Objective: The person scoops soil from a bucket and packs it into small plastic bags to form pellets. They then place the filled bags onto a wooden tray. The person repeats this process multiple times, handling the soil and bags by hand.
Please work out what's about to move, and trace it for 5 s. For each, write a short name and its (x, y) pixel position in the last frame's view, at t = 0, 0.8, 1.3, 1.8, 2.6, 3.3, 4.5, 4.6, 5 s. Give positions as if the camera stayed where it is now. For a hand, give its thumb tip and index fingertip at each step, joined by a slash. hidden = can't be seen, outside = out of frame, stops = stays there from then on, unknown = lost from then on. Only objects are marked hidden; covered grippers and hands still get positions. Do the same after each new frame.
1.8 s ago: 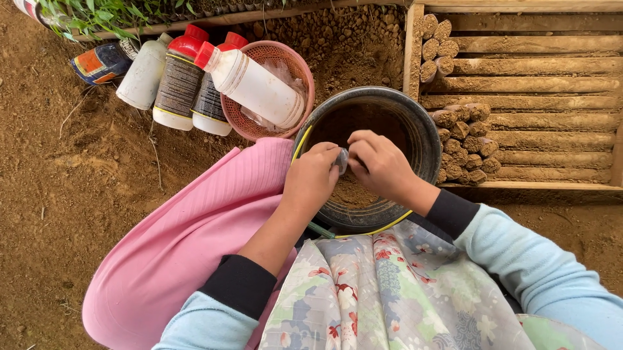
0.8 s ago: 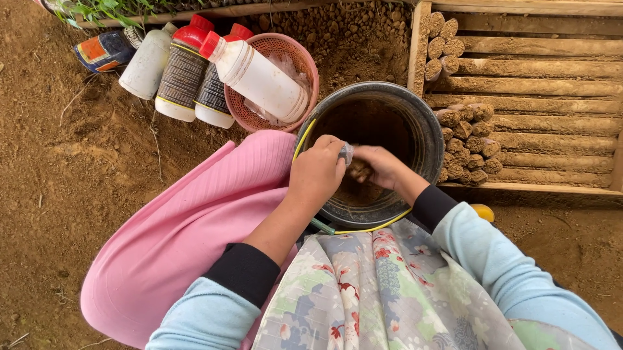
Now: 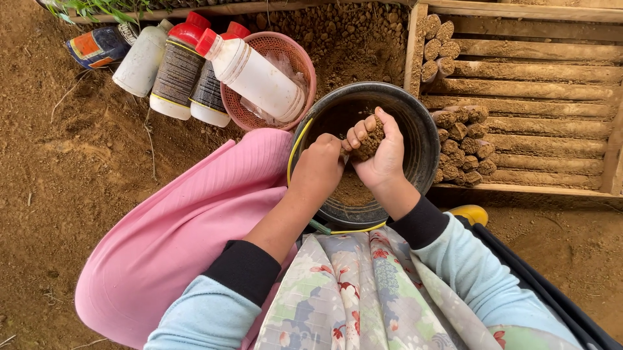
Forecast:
left hand: (336, 158)/(337, 146) (342, 159)/(344, 143) (341, 156)/(348, 140) (344, 159)/(347, 141) (343, 158)/(349, 143) (344, 156)/(348, 140) (346, 155)/(350, 141) (346, 157)/(351, 139) (344, 153)/(350, 133)
right hand: (384, 108)/(375, 129) (392, 113)/(381, 136) (394, 114)/(381, 136) (396, 116)/(381, 138) (395, 117)/(379, 140) (392, 117)/(376, 141) (382, 125)/(361, 148) (380, 127)/(358, 148) (358, 131)/(358, 110)

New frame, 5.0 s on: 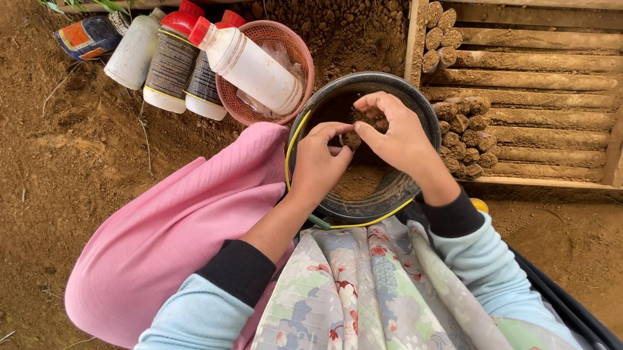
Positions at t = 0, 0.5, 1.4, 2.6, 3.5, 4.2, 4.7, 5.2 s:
small plastic bag packed with soil: (349, 141) (344, 140) (356, 148) (359, 150) (355, 157) (358, 156) (352, 162) (359, 156)
left hand: (344, 149)/(350, 129) (346, 147)/(356, 125) (358, 165)/(362, 130) (357, 162)/(356, 140) (353, 167)/(357, 156) (355, 170)/(359, 139) (354, 172)/(363, 157) (360, 172)/(363, 151)
right hand: (358, 127)/(359, 105) (357, 133)/(357, 120) (371, 136)/(362, 118) (355, 131)/(353, 130) (389, 95)/(396, 131) (365, 137)/(367, 139) (359, 157)/(357, 153) (381, 100)/(383, 123)

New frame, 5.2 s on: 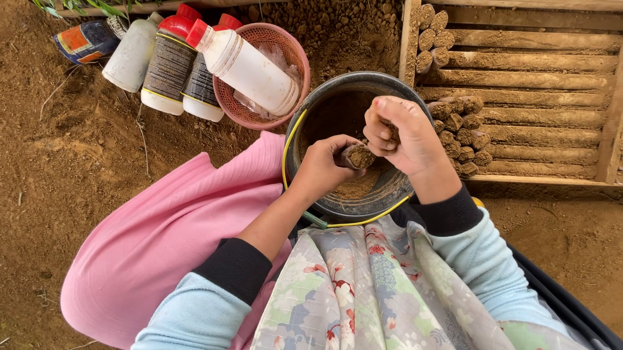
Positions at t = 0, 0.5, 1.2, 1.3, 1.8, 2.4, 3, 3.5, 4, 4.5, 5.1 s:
small plastic bag packed with soil: (356, 157) (352, 158) (350, 152) (349, 151) (350, 153) (350, 148) (351, 150) (347, 151) (346, 138) (340, 138) (328, 144)
left hand: (358, 172)/(361, 151) (359, 171)/(361, 150) (359, 167)/(360, 142) (359, 164)/(360, 140) (355, 164)/(359, 138) (356, 162)/(357, 135) (360, 169)/(359, 139) (350, 163)/(354, 143) (345, 152)/(348, 122) (343, 149)/(345, 122) (337, 152)/(339, 135)
right hand: (377, 100)/(380, 123) (374, 102)/(376, 137) (365, 151)/(378, 138) (360, 158)/(374, 141) (353, 158)/(371, 142) (367, 150)/(385, 141) (387, 93)/(378, 126) (365, 123)/(344, 147) (344, 143)/(352, 146) (341, 152)/(342, 140) (334, 184)/(320, 132)

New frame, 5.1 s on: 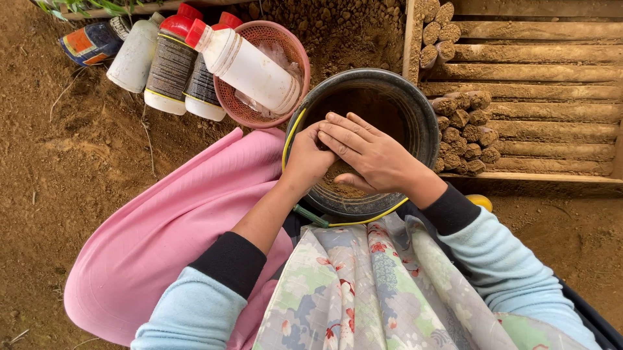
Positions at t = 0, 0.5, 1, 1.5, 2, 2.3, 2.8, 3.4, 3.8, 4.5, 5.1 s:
small plastic bag packed with soil: (328, 141) (327, 126) (333, 132) (339, 139) (325, 145) (329, 145) (364, 151) (396, 147) (432, 93) (411, 114) (422, 109)
left hand: (337, 149)/(339, 132) (342, 139)/(333, 107) (342, 147)/(340, 116) (342, 152)/(343, 127) (335, 150)/(335, 135) (335, 156)/(332, 119) (368, 155)/(354, 105) (386, 171)/(383, 123) (371, 170)/(377, 148) (374, 168)/(375, 151) (360, 172)/(364, 154)
right hand: (333, 182)/(318, 129) (368, 160)/(374, 152) (361, 142)/(353, 137) (362, 108)/(344, 111) (332, 175)/(315, 130) (332, 178)/(318, 133) (378, 178)/(363, 132) (408, 155)/(396, 133) (437, 102)/(429, 87) (418, 121)/(407, 106) (442, 113)/(419, 104)

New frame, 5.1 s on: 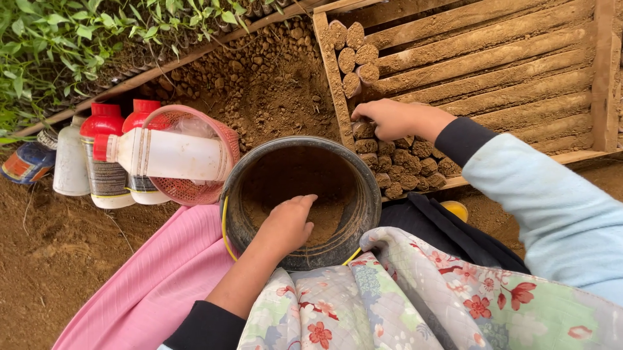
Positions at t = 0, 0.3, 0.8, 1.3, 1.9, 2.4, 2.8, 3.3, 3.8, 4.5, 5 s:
empty clear plastic bag: hidden hidden hidden hidden hidden (219, 120) (179, 149) (282, 205) (264, 201) stops
crumpled clear plastic bag: hidden hidden hidden hidden hidden hidden hidden hidden (228, 317) (219, 322) outside
left hand: (308, 224)/(312, 197) (287, 231)/(297, 216) (282, 246)/(293, 222) (354, 287)/(349, 251) (332, 264)/(323, 237) (337, 267)/(329, 240) (336, 267)/(324, 228) (275, 241)/(248, 216) (250, 213)/(257, 208) stops
right hand: (385, 130)/(361, 121) (366, 108)/(348, 105) (325, 198)/(307, 195) (205, 146)/(185, 140) (231, 127)/(215, 129) (222, 115)/(232, 109) (193, 163)/(190, 155) (287, 217)/(282, 204) (336, 158)/(329, 151) (327, 190)/(319, 160) (304, 173)/(306, 164)

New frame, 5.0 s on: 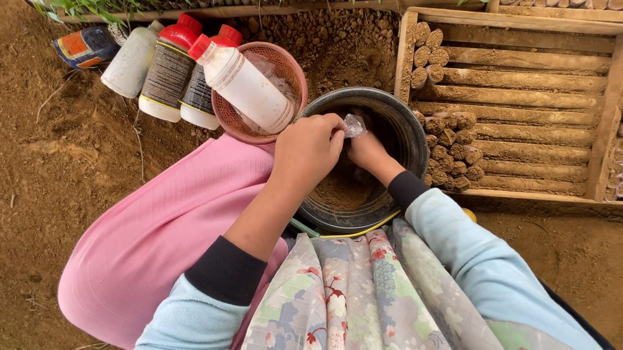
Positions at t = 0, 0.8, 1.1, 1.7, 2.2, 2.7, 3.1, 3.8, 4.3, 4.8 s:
empty clear plastic bag: (353, 125) (361, 132) (361, 132) (361, 134) (358, 141) (362, 138) (361, 137) (356, 137) (351, 132) (352, 129)
left hand: (337, 131)/(340, 131) (343, 135)/(345, 137) (343, 136)/(345, 138) (343, 137)/(347, 137) (342, 141)/(349, 136) (335, 135)/(344, 126) (355, 139)/(340, 116) (341, 135)/(342, 111) (356, 134)/(336, 117) (349, 131)/(337, 121)
right hand: (346, 148)/(348, 142) (356, 194)/(342, 189) (364, 178)/(353, 175) (366, 160)/(356, 158) (376, 149)/(372, 144) (380, 134)/(378, 136) (373, 127)/(372, 133) (366, 136)/(369, 129) (360, 135)/(361, 133) (360, 132)/(362, 132)

